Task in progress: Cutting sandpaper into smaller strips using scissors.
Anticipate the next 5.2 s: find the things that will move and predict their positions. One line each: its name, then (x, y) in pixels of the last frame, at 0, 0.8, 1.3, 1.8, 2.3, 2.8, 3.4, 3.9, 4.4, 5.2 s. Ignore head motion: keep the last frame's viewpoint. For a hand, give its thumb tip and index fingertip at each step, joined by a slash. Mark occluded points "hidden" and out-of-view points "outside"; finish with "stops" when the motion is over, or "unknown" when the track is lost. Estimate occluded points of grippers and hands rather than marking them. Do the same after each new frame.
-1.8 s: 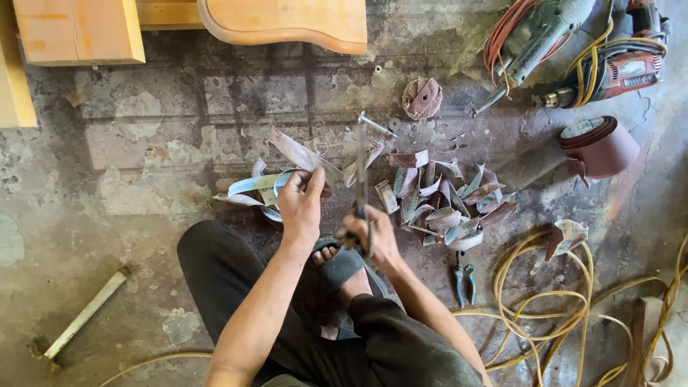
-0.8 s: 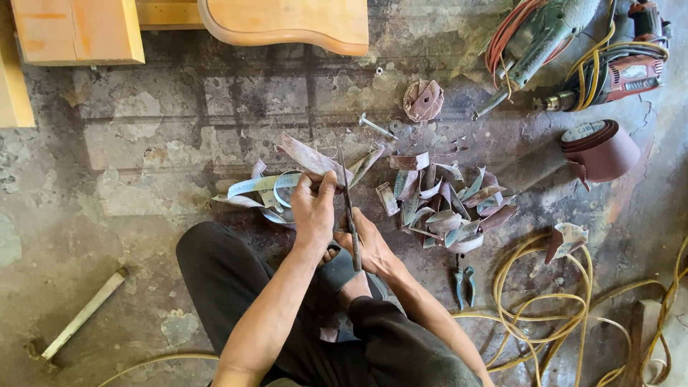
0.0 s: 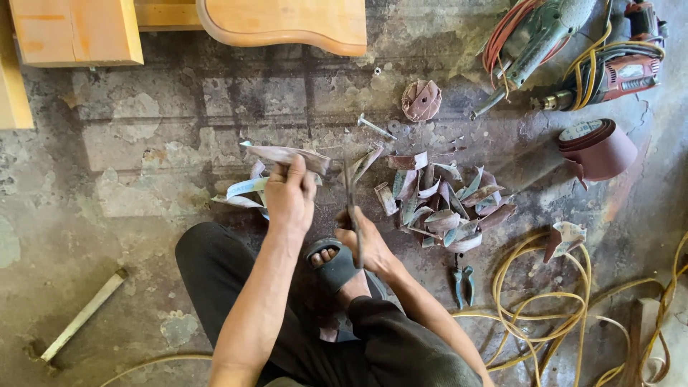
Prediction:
large metal scissors: (353, 213) (346, 213) (347, 214) (361, 205) (414, 192) (380, 186) (394, 191) (399, 195) (394, 189) (351, 204)
worn pinkish sandpaper strip: (288, 157) (302, 169) (304, 166) (309, 171) (395, 185) stops
curled blue-backed sandpaper strip: (277, 188) (277, 188) (277, 188) (277, 188) (277, 188) (332, 185) (333, 190) (358, 216) (352, 170) (318, 150)
left hand: (298, 158)/(301, 159) (318, 185)/(321, 142) (321, 185)/(318, 145) (325, 179)/(324, 170) (323, 180)/(317, 165) (318, 176)/(319, 170) (324, 194)/(326, 185) (359, 231)/(355, 222) (354, 184)/(352, 179) (334, 168)/(334, 170)
right hand: (339, 233)/(343, 221) (337, 245)/(337, 230) (343, 240)/(349, 237) (344, 228)/(347, 228) (379, 213)/(377, 205) (353, 209)/(351, 204) (364, 218)/(369, 208) (368, 200)/(384, 199) (354, 211)/(366, 207) (338, 230)/(345, 223)

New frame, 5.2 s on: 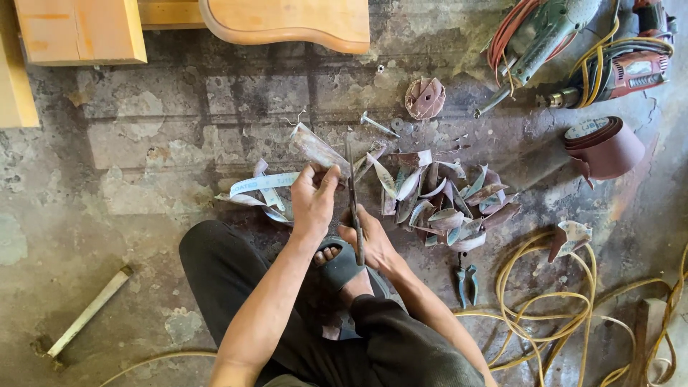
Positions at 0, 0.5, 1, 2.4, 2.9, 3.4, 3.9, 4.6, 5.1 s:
large metal scissors: (354, 204) (353, 205) (349, 208) (354, 212) (381, 204) (408, 185) (394, 182) (383, 193) (389, 191)
curled blue-backed sandpaper strip: (320, 151) (322, 154) (312, 159) (313, 170) (296, 160) (411, 155) stops
long blue-backed sandpaper strip: (269, 181) (269, 181) (269, 181) (269, 181) (269, 181) (273, 177) (273, 171) (349, 194) (344, 183)
left hand: (337, 168)/(337, 170) (340, 172)/(338, 176) (319, 166)/(321, 171) (339, 178)/(332, 146) (323, 165)/(323, 147) (276, 182)/(278, 174) (292, 182)/(295, 176) (345, 209)/(348, 191) (345, 200)/(344, 186)
right hand: (341, 230)/(347, 224) (341, 232)/(349, 227) (343, 235)/(349, 232) (346, 239)/(352, 231) (358, 226)/(356, 218) (376, 208)/(374, 208) (360, 203)/(361, 202) (353, 219)/(358, 219) (355, 215)/(364, 212)

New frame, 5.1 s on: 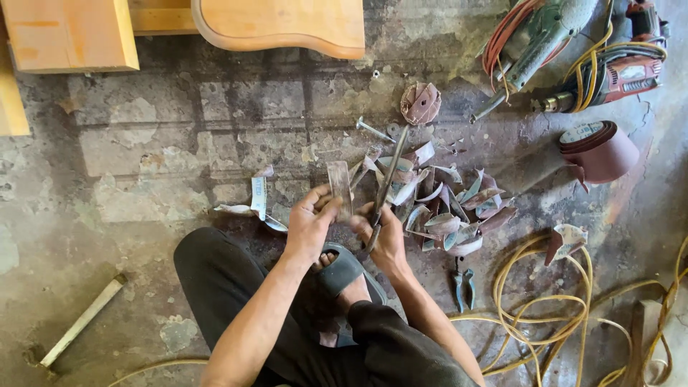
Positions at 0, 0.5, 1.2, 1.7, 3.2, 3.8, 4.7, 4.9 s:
large metal scissors: (385, 193) (393, 186) (349, 208) (349, 209) (347, 214) (372, 206) (357, 202) (369, 204)
long blue-backed sandpaper strip: (340, 188) (346, 186) (318, 155) (316, 157) (297, 172) (300, 172) (385, 162) (385, 162)
short printed sandpaper strip: (259, 193) (259, 193) (259, 193) (259, 193) (259, 193) (259, 193) (300, 180) (314, 184)
left hand: (341, 202)/(340, 188) (345, 199)/(345, 181) (337, 177)/(339, 179) (339, 179)/(340, 181) (326, 185)/(319, 146) (320, 180)/(320, 164) (306, 167)/(304, 162) (330, 180)/(326, 166)
right hand: (352, 217)/(360, 214) (355, 216)/(364, 210) (336, 236)/(346, 228) (344, 235)/(351, 233) (342, 242)/(350, 240) (350, 230)/(350, 229) (331, 223)/(342, 212) (335, 227)/(345, 220)

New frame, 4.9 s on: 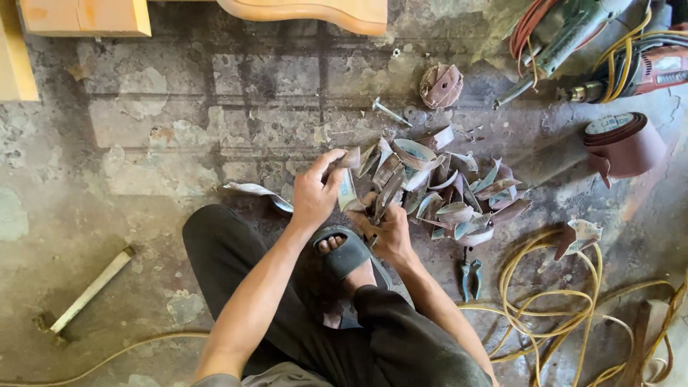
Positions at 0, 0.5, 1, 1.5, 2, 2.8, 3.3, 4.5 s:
large metal scissors: (387, 196) (379, 193) (393, 193) (413, 185) (406, 178) (357, 203) stops
short printed sandpaper strip: (347, 177) (364, 197) (365, 197) (364, 199) (350, 184) (328, 155) (334, 158) (321, 170)
left hand: (348, 169)/(345, 153) (358, 191)/(361, 194) (364, 209)/(367, 196) (366, 213)/(368, 194) (350, 190)/(357, 186) (340, 164)/(342, 169) (343, 169)/(347, 171) (331, 182)/(331, 133)
right hand: (350, 217)/(360, 210) (360, 206)/(374, 202) (367, 203)/(372, 197) (371, 208)/(378, 203) (363, 206)/(378, 197) (345, 229)/(352, 220) (346, 233)/(354, 222) (342, 240)/(344, 227)

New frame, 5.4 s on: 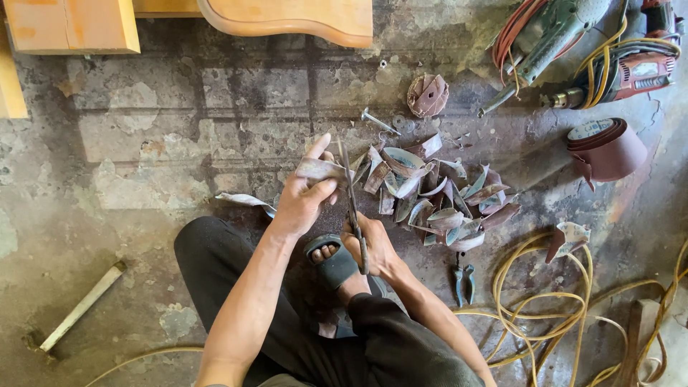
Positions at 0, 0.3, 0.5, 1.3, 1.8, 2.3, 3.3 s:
large metal scissors: (354, 210) (378, 205) (408, 194) (392, 181) (416, 176) (402, 183) (384, 184)
short printed sandpaper strip: (323, 170) (313, 163) (351, 176) hidden hidden hidden hidden
twisted pale sandpaper strip: (245, 200) (245, 200) (245, 200) (346, 173) (364, 199) (359, 215) (337, 188)
left hand: (334, 184)/(326, 138) (322, 170)/(316, 139) (342, 186)/(337, 155) (325, 231)/(340, 226) (355, 229)/(350, 225) (361, 220)/(365, 209) (355, 208)/(357, 205)
right hand: (348, 236)/(350, 234) (356, 225)/(356, 223) (375, 208)/(375, 206) (355, 207)/(363, 199) (384, 192)/(381, 195) (375, 207)/(375, 216) (357, 207)/(364, 206)

